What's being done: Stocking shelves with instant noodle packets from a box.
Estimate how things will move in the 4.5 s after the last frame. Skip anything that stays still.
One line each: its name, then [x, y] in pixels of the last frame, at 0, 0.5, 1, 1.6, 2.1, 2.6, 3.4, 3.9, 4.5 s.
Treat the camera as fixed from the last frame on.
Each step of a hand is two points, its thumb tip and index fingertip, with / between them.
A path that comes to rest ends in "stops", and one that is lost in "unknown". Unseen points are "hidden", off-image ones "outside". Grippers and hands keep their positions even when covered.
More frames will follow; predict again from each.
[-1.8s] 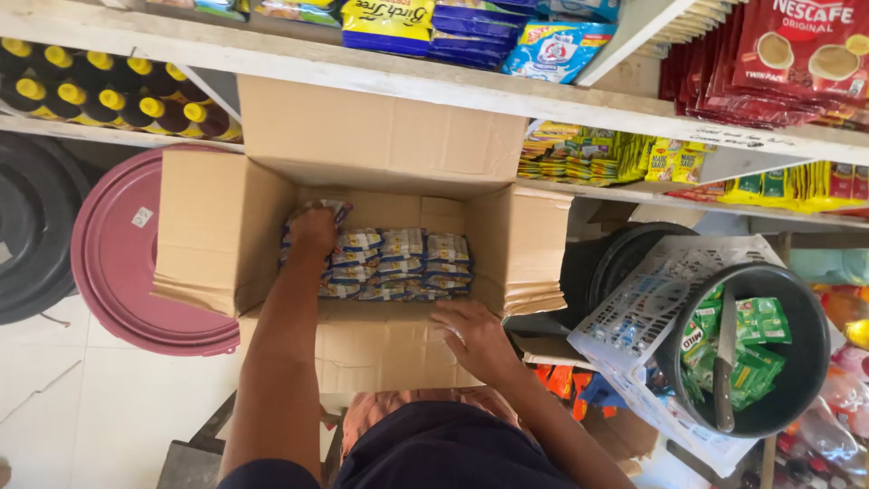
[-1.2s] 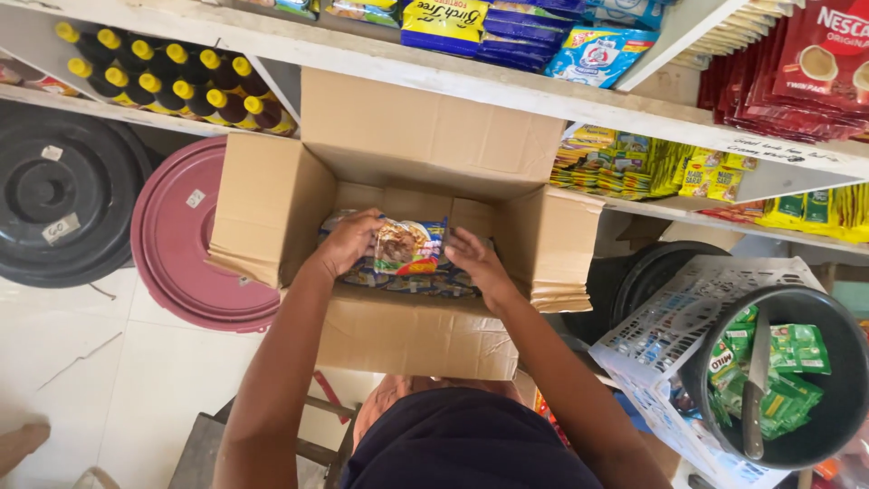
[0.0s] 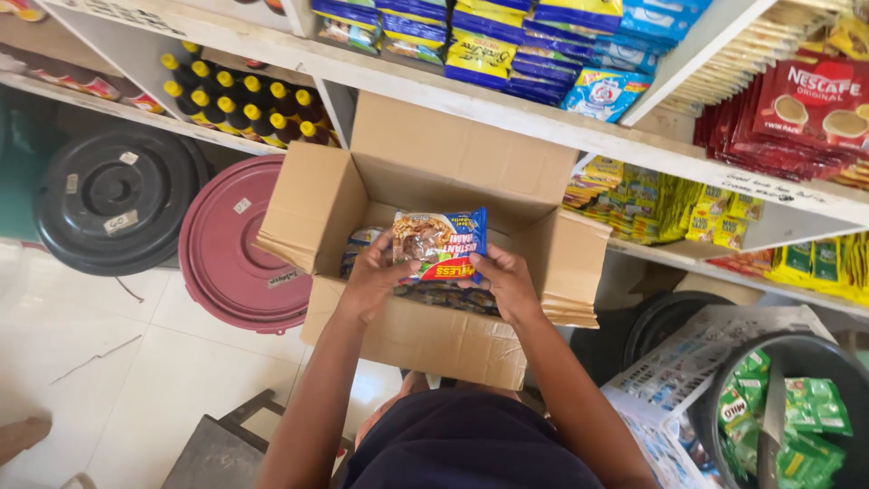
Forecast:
blue instant noodle packet: [440, 244] [415, 240] [398, 239] [442, 230] [475, 232] outside hidden hidden hidden
left hand: [418, 265]/[412, 230] [388, 263]/[375, 234] [375, 249]/[354, 219] [375, 224]/[387, 220] [448, 231]/[435, 182] outside unknown
right hand: [474, 254]/[462, 249] [454, 248]/[439, 241] [452, 261]/[457, 219] [454, 252]/[457, 233] [499, 235]/[492, 223] outside unknown

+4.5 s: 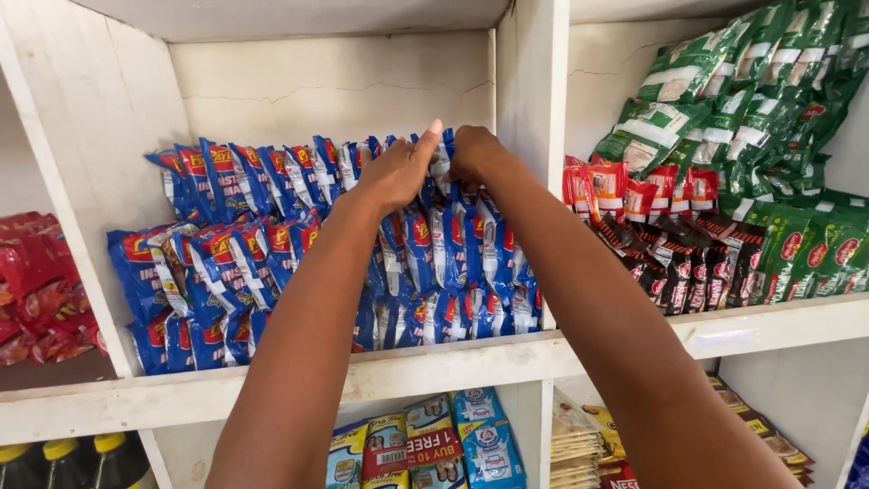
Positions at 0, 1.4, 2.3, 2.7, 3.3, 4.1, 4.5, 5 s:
right hand: [448, 180]/[464, 166] [443, 360]/[428, 347] outside outside outside outside outside outside

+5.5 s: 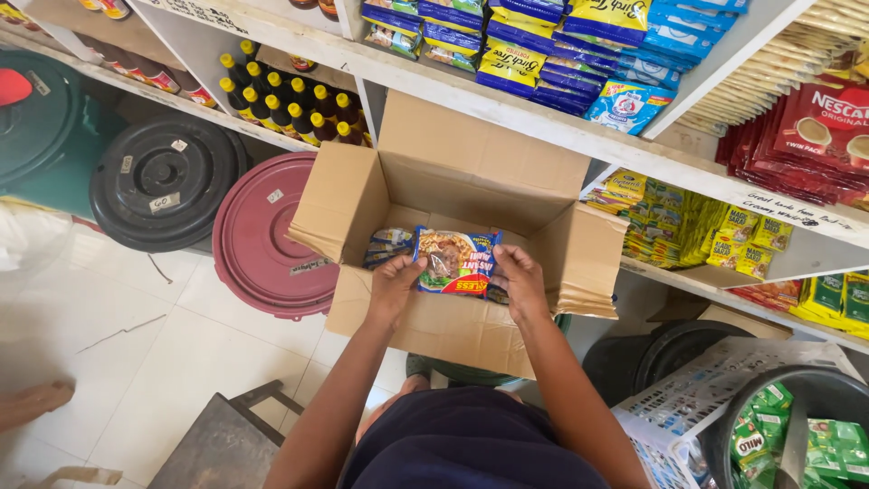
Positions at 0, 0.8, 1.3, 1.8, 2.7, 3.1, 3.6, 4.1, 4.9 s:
blue instant noodle packet: [455, 262] [459, 259] [456, 263] [438, 241] [494, 221] [501, 219] [523, 211] [521, 219] hidden
left hand: [424, 260]/[424, 268] [435, 260]/[427, 246] [446, 271]/[432, 247] [424, 246]/[413, 223] [424, 212]/[435, 208] [469, 209]/[467, 180] [499, 214]/[502, 169] [493, 215]/[498, 176] unknown
right hand: [498, 249]/[494, 251] [501, 245]/[500, 246] [498, 244]/[503, 246] [530, 239]/[547, 211] [505, 247]/[511, 226] [521, 233]/[518, 221] [554, 224]/[544, 217] [547, 234]/[549, 209] unknown

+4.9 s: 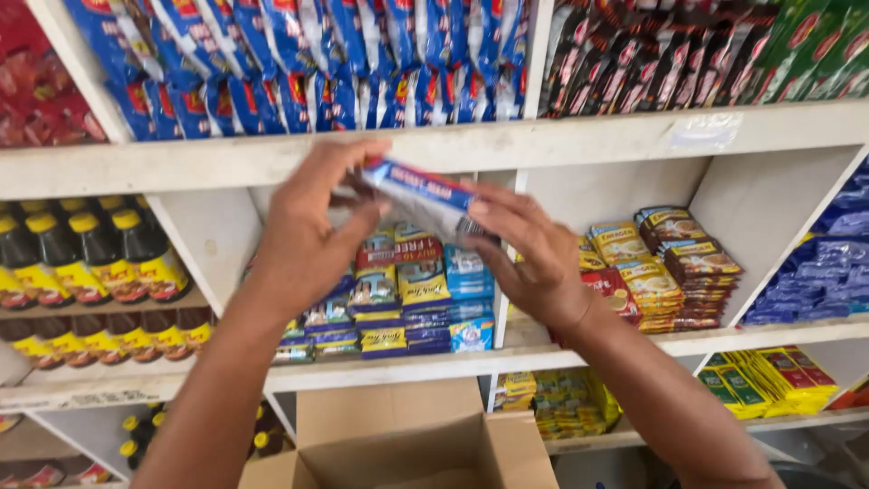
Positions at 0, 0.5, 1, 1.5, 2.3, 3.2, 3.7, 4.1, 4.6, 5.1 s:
blue instant noodle packet: [425, 201] [444, 16] outside outside outside hidden hidden hidden hidden hidden

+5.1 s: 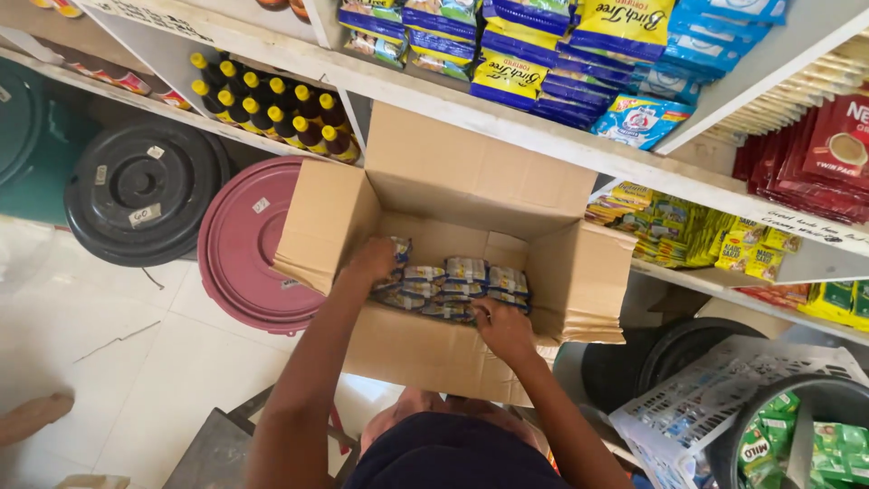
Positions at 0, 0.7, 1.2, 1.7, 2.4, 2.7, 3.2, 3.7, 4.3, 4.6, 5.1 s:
blue instant noodle packet: [396, 250] [393, 236] [395, 234] [425, 224] [449, 244] [458, 256] [471, 260] [474, 257] [480, 219] [524, 246] outside
left hand: [392, 258]/[392, 256] [400, 252]/[394, 233] [401, 242]/[395, 232] [418, 225]/[416, 218] [431, 229]/[439, 224] [436, 236]/[446, 226] [450, 249]/[453, 237] [468, 272]/[448, 233] [461, 228]/[451, 200] [493, 231]/[497, 211] outside
right hand: [475, 311]/[473, 304] [475, 301]/[471, 290] [477, 303]/[474, 293] [460, 265]/[465, 253] [491, 233]/[484, 233] [499, 239]/[494, 240] [520, 237]/[523, 235] [523, 230]/[527, 227] [557, 250]/[567, 214] [570, 289]/[556, 262] outside

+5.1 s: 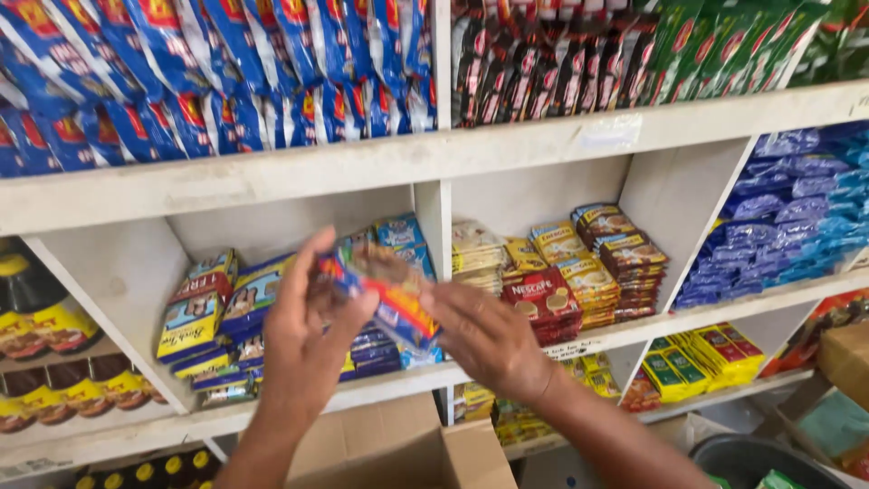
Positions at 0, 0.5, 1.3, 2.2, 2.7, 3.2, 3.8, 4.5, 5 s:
blue instant noodle packet: [384, 292] outside outside outside outside hidden hidden hidden hidden
left hand: [369, 301]/[332, 238] outside outside outside outside [277, 80]/[288, 79] [399, 463]/[403, 476] outside outside
right hand: [439, 339]/[427, 299] outside outside outside outside [324, 74]/[328, 68] [408, 460]/[406, 456] outside outside

